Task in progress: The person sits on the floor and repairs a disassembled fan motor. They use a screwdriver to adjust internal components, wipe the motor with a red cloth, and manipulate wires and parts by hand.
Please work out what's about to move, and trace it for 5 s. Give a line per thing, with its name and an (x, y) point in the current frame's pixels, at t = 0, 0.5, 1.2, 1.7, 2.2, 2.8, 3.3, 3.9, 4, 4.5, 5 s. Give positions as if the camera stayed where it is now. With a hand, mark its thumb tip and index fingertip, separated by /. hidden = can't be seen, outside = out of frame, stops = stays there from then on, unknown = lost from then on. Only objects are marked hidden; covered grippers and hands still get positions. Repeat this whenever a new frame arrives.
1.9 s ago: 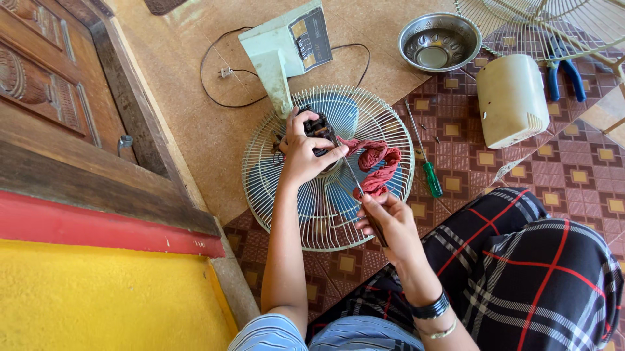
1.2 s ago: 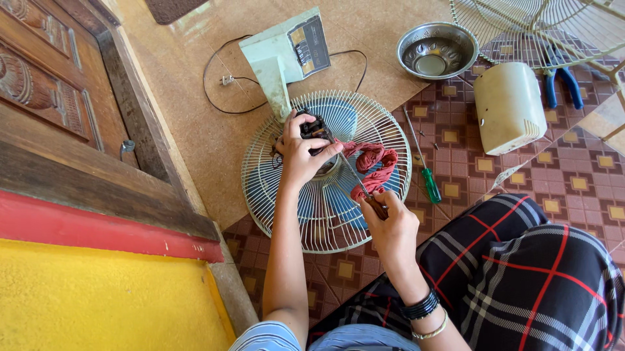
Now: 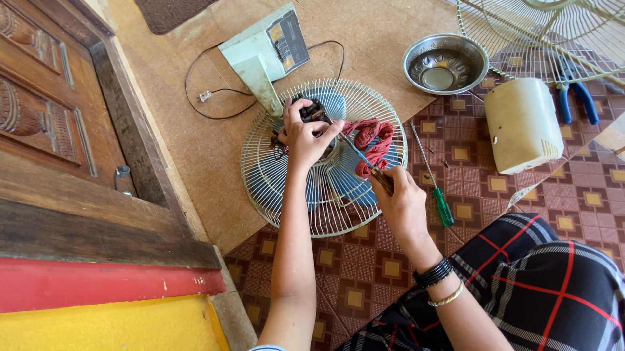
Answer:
brown-handled screwdriver: (368, 162) (365, 162) (363, 163) (364, 166) (365, 162) (366, 160) (369, 157) (357, 171) (360, 167) (356, 154) (362, 145)
left hand: (342, 128)/(329, 131) (339, 125)/(328, 129) (339, 127)/(327, 130) (337, 127)/(327, 132) (339, 127)/(328, 132) (340, 128)/(325, 138) (340, 128)/(326, 137) (332, 134)/(321, 137) (332, 133)/(321, 135) (335, 119)/(323, 122) (329, 122)/(317, 130)
right hand: (372, 178)/(387, 178) (369, 178)/(385, 178) (368, 179)/(384, 181) (366, 182)/(386, 179) (367, 174)/(386, 176) (367, 171)/(387, 178) (371, 168)/(387, 168) (357, 190)/(373, 180) (364, 185)/(379, 179) (365, 156)/(362, 168) (368, 155)/(377, 153)

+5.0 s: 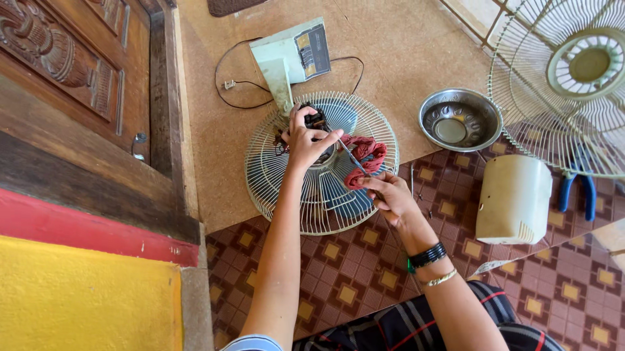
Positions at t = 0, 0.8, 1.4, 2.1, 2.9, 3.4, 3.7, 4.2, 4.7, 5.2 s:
right hand: (365, 180)/(374, 181) (364, 176)/(378, 183) (351, 182)/(364, 191) (353, 182)/(365, 191) (350, 179)/(368, 181) (355, 176)/(369, 183) (359, 177)/(369, 187) (358, 179)/(371, 185) (356, 181)/(372, 189) (362, 179)/(377, 183)

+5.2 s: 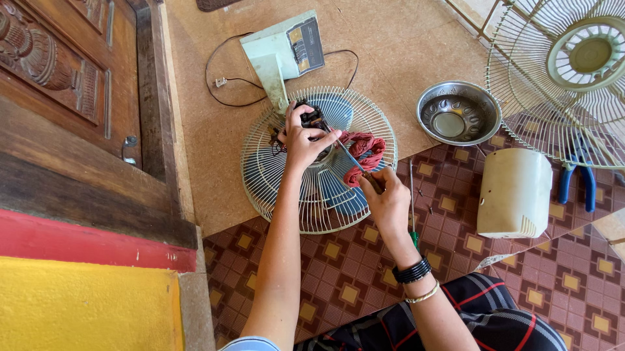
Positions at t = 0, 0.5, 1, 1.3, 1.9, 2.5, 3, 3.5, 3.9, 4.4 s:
right hand: (360, 178)/(375, 182) (356, 181)/(371, 183) (347, 181)/(368, 182) (355, 175)/(365, 188) (359, 174)/(367, 183) (354, 180)/(368, 186) (355, 182)/(366, 182) (353, 183)/(366, 182) (354, 177)/(356, 183) (362, 173)/(374, 175)

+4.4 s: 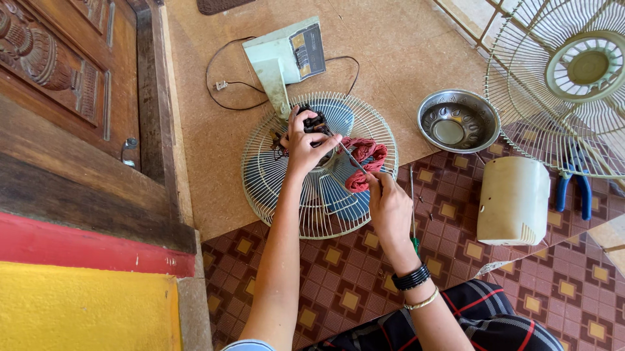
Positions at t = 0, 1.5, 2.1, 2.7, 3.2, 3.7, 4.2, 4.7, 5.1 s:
brown-handled screwdriver: (363, 170) (362, 171) (358, 173) (355, 174) (378, 171) (420, 174) (429, 182) (400, 162) (374, 163)
left hand: (340, 141)/(330, 142) (341, 143)/(331, 140) (340, 144)/(330, 144) (341, 145)/(329, 145) (339, 143)/(330, 147) (381, 199)/(380, 187) (401, 216)/(404, 209) (326, 138)/(311, 127) (318, 138)/(303, 111)
right hand: (365, 177)/(378, 180) (361, 181)/(376, 185) (358, 184)/(370, 193) (362, 182)/(364, 194) (378, 178)/(385, 185) (419, 187)/(432, 188) (429, 191)/(441, 191) (403, 179)/(412, 177) (380, 185)/(391, 182)

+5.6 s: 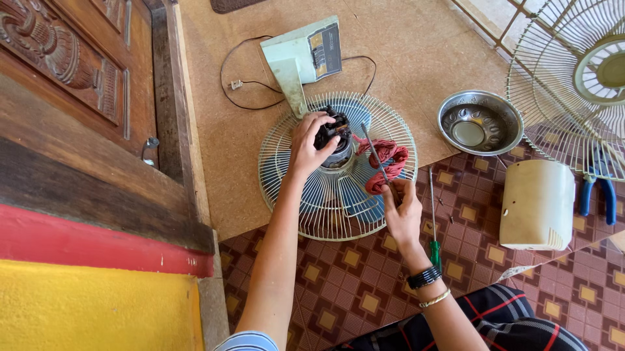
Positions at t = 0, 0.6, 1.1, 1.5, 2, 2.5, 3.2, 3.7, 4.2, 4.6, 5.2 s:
brown-handled screwdriver: (381, 167) (364, 179) (364, 180) (364, 179) (363, 177) (362, 179) (366, 179) (367, 178) (365, 179) (365, 179) (372, 177)
left hand: (338, 140)/(330, 121) (338, 147)/(338, 146) stops
right hand: (384, 186)/(393, 185) (366, 193)/(373, 185) (365, 194)/(373, 186) (365, 192)/(374, 183) (365, 192)/(373, 181) (363, 192)/(372, 182) (374, 187)/(365, 192) (371, 189)/(385, 193) (364, 189)/(380, 201) (365, 191)/(381, 199) (372, 189)/(388, 197)

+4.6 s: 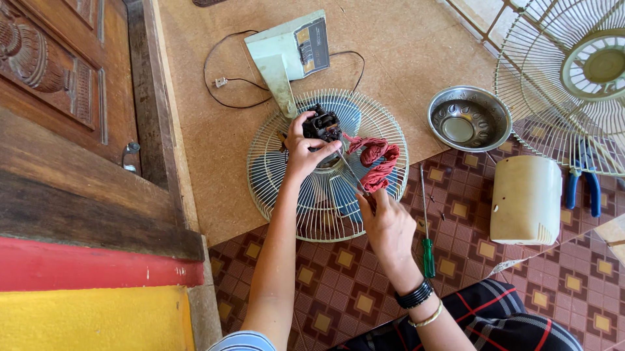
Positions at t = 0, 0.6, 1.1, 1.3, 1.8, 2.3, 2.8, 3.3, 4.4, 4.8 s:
right hand: (361, 195)/(378, 204) (368, 193)/(385, 201) (365, 195)/(380, 204) (357, 197)/(379, 197) (361, 195)/(380, 194) (366, 194)/(383, 201) (357, 198)/(379, 195) (357, 197)/(377, 197) (351, 204)/(372, 202) (358, 200)/(379, 199)

